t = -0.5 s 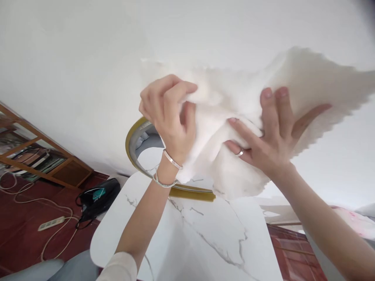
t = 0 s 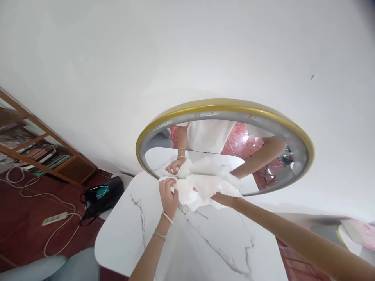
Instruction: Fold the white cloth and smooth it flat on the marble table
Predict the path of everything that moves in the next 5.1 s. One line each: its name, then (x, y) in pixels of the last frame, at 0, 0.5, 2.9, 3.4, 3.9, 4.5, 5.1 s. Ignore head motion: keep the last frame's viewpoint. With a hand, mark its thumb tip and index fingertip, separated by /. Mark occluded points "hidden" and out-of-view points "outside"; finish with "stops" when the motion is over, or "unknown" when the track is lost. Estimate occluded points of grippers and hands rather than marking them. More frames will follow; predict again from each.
white cloth with zigzag edges: (199, 190) (191, 182) (159, 168) (239, 139) (217, 190) (193, 169) (171, 177)
left hand: (174, 186)/(176, 183) (170, 180)/(171, 178) (139, 148)/(132, 148) (254, 123)/(261, 118) (205, 188)/(208, 186) (172, 163)/(177, 162) (148, 166)/(150, 165)

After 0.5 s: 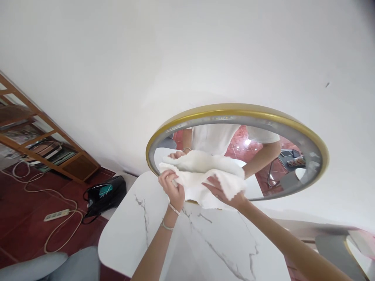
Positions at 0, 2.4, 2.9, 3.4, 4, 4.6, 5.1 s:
white cloth with zigzag edges: (198, 184) (169, 168) (252, 143) (223, 194) (202, 171) (179, 178) (191, 212)
left hand: (177, 181)/(179, 179) (150, 148)/(144, 148) (270, 128)/(275, 124) (211, 191)/(214, 189) (182, 164)/(188, 164) (157, 166)/(159, 165) (178, 215)/(184, 210)

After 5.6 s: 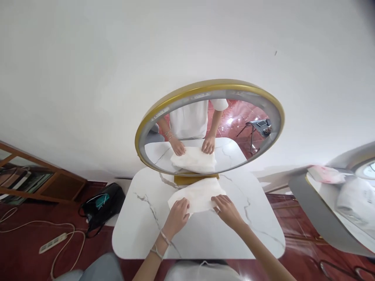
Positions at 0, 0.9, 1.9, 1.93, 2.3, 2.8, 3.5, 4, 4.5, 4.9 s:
white cloth with zigzag edges: (197, 195) (198, 199) (197, 197) (197, 197) (197, 200) (197, 202) (210, 206) (266, 217) (292, 242) (238, 208)
left hand: (183, 214)/(189, 211) (181, 216)/(181, 212) (179, 213)/(179, 209) (179, 214)/(179, 210) (175, 219)/(174, 218) (176, 223)/(178, 223) (176, 210)/(172, 213) (204, 198)/(202, 196) (230, 195)/(225, 202) (223, 192)/(222, 181)
right hand: (216, 205)/(211, 204) (224, 213)/(222, 215) (220, 208)/(218, 207) (220, 208)/(219, 207) (225, 205)/(223, 205) (225, 203)/(226, 203) (249, 189)/(246, 191) (327, 209)/(317, 206) (362, 223)/(343, 216) (245, 196)/(244, 186)

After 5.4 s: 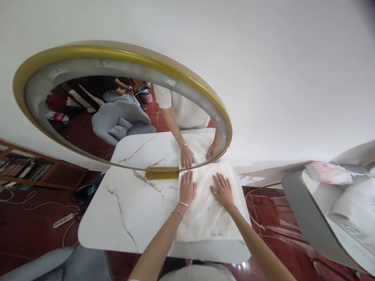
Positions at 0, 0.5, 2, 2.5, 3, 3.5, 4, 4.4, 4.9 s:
white cloth with zigzag edges: (206, 203) (209, 194) (218, 194) (219, 194) (218, 226) (211, 210) (216, 205) (217, 233) (211, 215)
left hand: (194, 183)/(193, 171) (196, 169)/(195, 163) (217, 170)/(219, 162) (219, 175)/(218, 163) (223, 218)/(222, 196) (201, 190)/(200, 178) (212, 202)/(214, 188) (214, 268)/(214, 237) (191, 181)/(190, 181)
right hand: (213, 187)/(214, 176) (210, 174)/(212, 165) (221, 173)/(221, 164) (221, 173)/(220, 164) (225, 218)/(225, 203) (216, 200)/(214, 187) (221, 192)/(220, 181) (221, 247)/(225, 227) (215, 218)/(219, 203)

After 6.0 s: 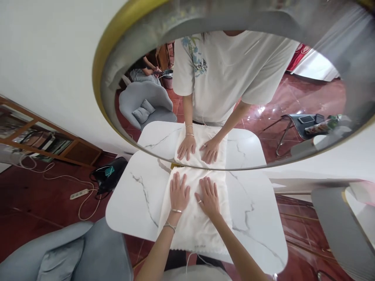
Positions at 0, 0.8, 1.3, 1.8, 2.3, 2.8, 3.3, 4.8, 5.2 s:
white cloth with zigzag edges: (195, 207) (157, 190) (152, 181) (139, 213) (142, 199) (137, 210) (161, 213) (219, 205) (248, 220)
left hand: (187, 186)/(185, 174) (155, 166)/(152, 158) (149, 159)/(147, 151) (129, 193)/(125, 184) (138, 178)/(134, 169) (127, 193)/(124, 183) (154, 207)/(153, 195) (216, 188)/(216, 175) (251, 229)/(255, 208)
right hand: (197, 193)/(201, 179) (161, 170)/(165, 160) (150, 159)/(156, 156) (134, 213)/(135, 195) (140, 198)/(143, 181) (132, 212)/(137, 192) (156, 236)/(159, 209) (221, 191)/(222, 179) (250, 204)/(253, 191)

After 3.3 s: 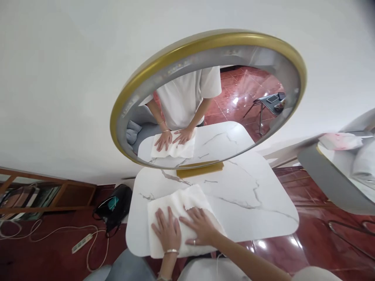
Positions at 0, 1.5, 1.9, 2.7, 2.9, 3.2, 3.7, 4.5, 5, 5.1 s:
white cloth with zigzag edges: (183, 222) (231, 194) (260, 197) (237, 218) (238, 218) (237, 216) (237, 218) (242, 221) (247, 225) (250, 226)
left hand: (174, 218)/(169, 207) (224, 180)/(220, 168) (265, 203)/(261, 184) (223, 203)/(222, 192) (217, 188)/(217, 183) (213, 191)/(213, 189) (211, 191)/(210, 196) (217, 200)/(218, 204) (207, 206)/(206, 208) (208, 205)/(206, 208)
right hand: (186, 244)/(180, 218) (229, 181)/(226, 170) (257, 183)/(254, 171) (240, 207)/(237, 194) (258, 193)/(259, 185) (257, 185)/(257, 182) (254, 184)/(258, 187) (252, 182)/(258, 189) (276, 185)/(271, 190) (280, 187)/(275, 190)

